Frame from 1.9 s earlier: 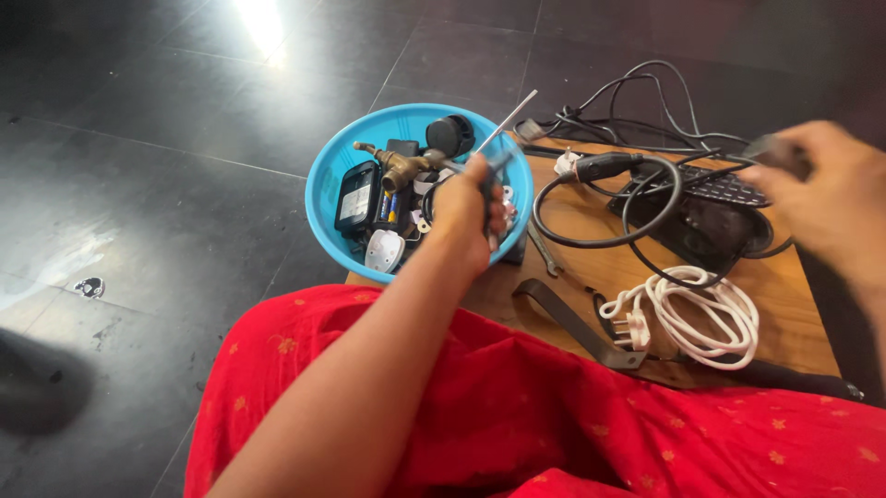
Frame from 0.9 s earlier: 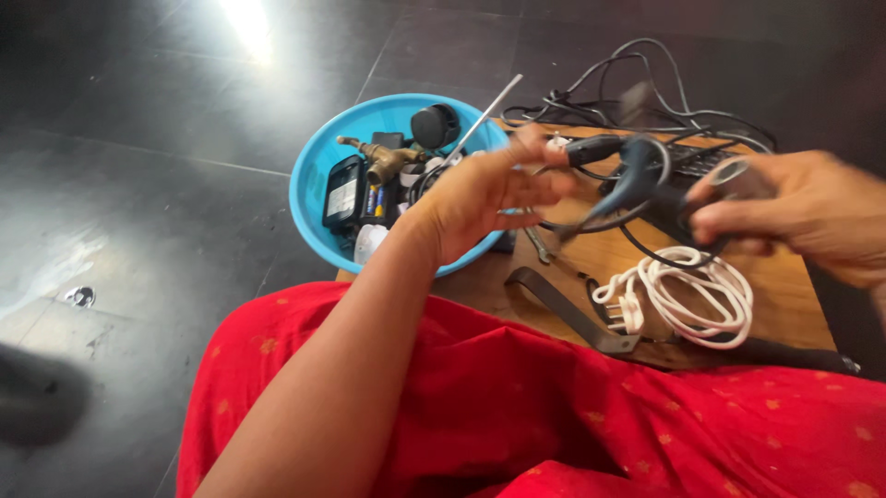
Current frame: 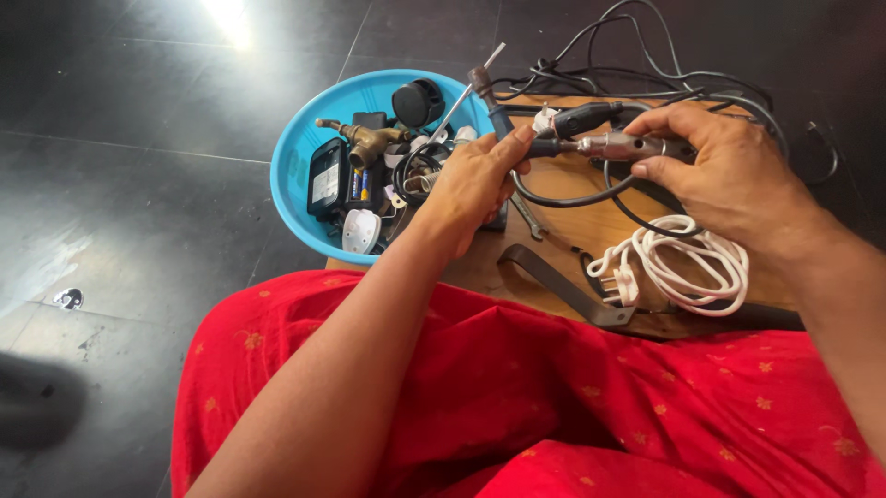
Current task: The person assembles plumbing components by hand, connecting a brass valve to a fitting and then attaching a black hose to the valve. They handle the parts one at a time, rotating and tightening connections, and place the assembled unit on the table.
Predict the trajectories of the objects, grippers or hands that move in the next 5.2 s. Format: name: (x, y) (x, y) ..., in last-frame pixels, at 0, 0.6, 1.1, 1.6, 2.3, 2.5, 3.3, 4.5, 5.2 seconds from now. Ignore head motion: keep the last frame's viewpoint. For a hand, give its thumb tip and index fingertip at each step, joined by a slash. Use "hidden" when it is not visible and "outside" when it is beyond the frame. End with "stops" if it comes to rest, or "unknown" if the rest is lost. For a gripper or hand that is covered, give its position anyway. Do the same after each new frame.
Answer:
blue three-way socket wrench: (512, 145) (514, 156) (523, 150) (518, 150) (535, 152) (528, 159) (456, 114) (552, 155) (517, 139)
silver cylindrical metal fitting: (630, 147) (626, 165) (641, 156) (631, 153) (606, 189) (597, 193) (696, 143) (691, 155) (653, 144)
left hand: (526, 127)/(524, 171) (527, 143)/(521, 182) (533, 132)/(532, 173) (523, 129)/(524, 178) (552, 142)/(544, 168) (543, 147)/(520, 179) (474, 103)/(475, 139) (550, 117)/(575, 146) (535, 110)/(527, 147)
right hand: (640, 172)/(636, 135) (626, 183)/(617, 151) (636, 174)/(623, 144) (635, 156)/(625, 141) (581, 201)/(598, 183) (569, 203)/(600, 202) (650, 157)/(674, 134) (652, 128)/(643, 125) (632, 173)/(639, 124)

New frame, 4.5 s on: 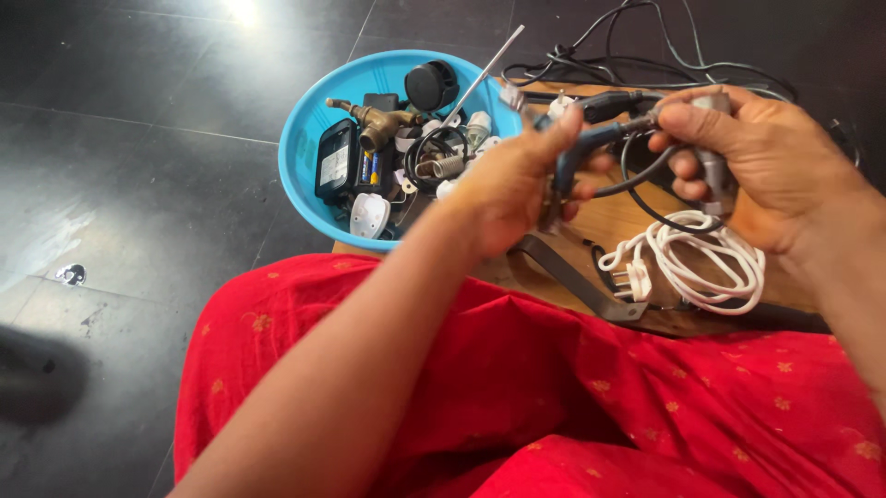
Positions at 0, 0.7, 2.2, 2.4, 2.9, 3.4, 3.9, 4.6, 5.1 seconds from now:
blue three-way socket wrench: (570, 147) (536, 129) (559, 135) (491, 102) (445, 110) (470, 112) (482, 109) (494, 102) (528, 99)
silver cylindrical metal fitting: (713, 152) (676, 139) (625, 174) (682, 164) (706, 124) (664, 123) (609, 143) (643, 135) (685, 117)
left hand: (571, 107)/(594, 139) (555, 99)/(545, 138) (584, 118)/(562, 125) (489, 70)/(482, 97) (454, 104)/(444, 91) (481, 87)/(474, 88) (500, 91)/(495, 86) (518, 96)/(503, 77) (554, 116)/(553, 95)
right hand: (675, 123)/(664, 120) (653, 168)/(663, 117) (597, 202)/(624, 204) (644, 198)/(652, 197) (749, 81)/(701, 117) (698, 96)/(686, 112) (623, 148)/(632, 125) (669, 99)/(667, 116) (724, 81)/(691, 95)

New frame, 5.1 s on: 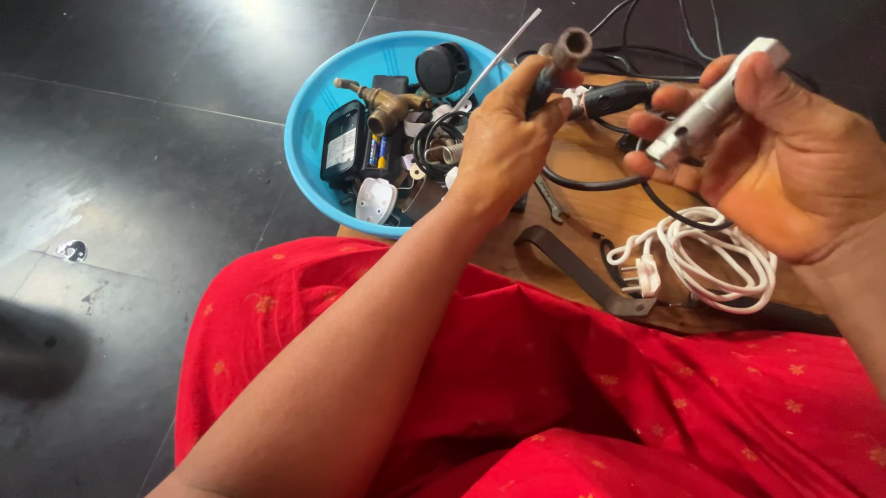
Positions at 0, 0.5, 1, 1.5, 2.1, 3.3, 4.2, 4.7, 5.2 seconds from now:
blue three-way socket wrench: (545, 83) (543, 102) (538, 113) (484, 80) (578, 123) hidden (402, 89) stops
silver cylindrical metal fitting: (714, 104) (669, 133) (649, 148) (756, 128) (606, 183) (463, 64) (431, 108) stops
dark bent metal bracket: (577, 270) (577, 270) (577, 270) (577, 270) (577, 270) (577, 270) (654, 134) (483, 111) (368, 96)
left hand: (572, 102)/(571, 80) (549, 121)/(565, 93) (552, 140)/(571, 90) (495, 68)/(501, 72) (571, 130)/(578, 93) (474, 65)/(457, 52) (642, 176)/(620, 167) (432, 60)/(427, 73) (383, 138)/(356, 139)
right hand: (761, 65)/(722, 81) (642, 159)/(657, 114) (630, 170)/(633, 128) (726, 105)/(720, 123) (573, 194)/(568, 200) (632, 184)/(627, 195) (649, 144)/(624, 157) (668, 143)/(647, 142) (692, 180)/(693, 178)

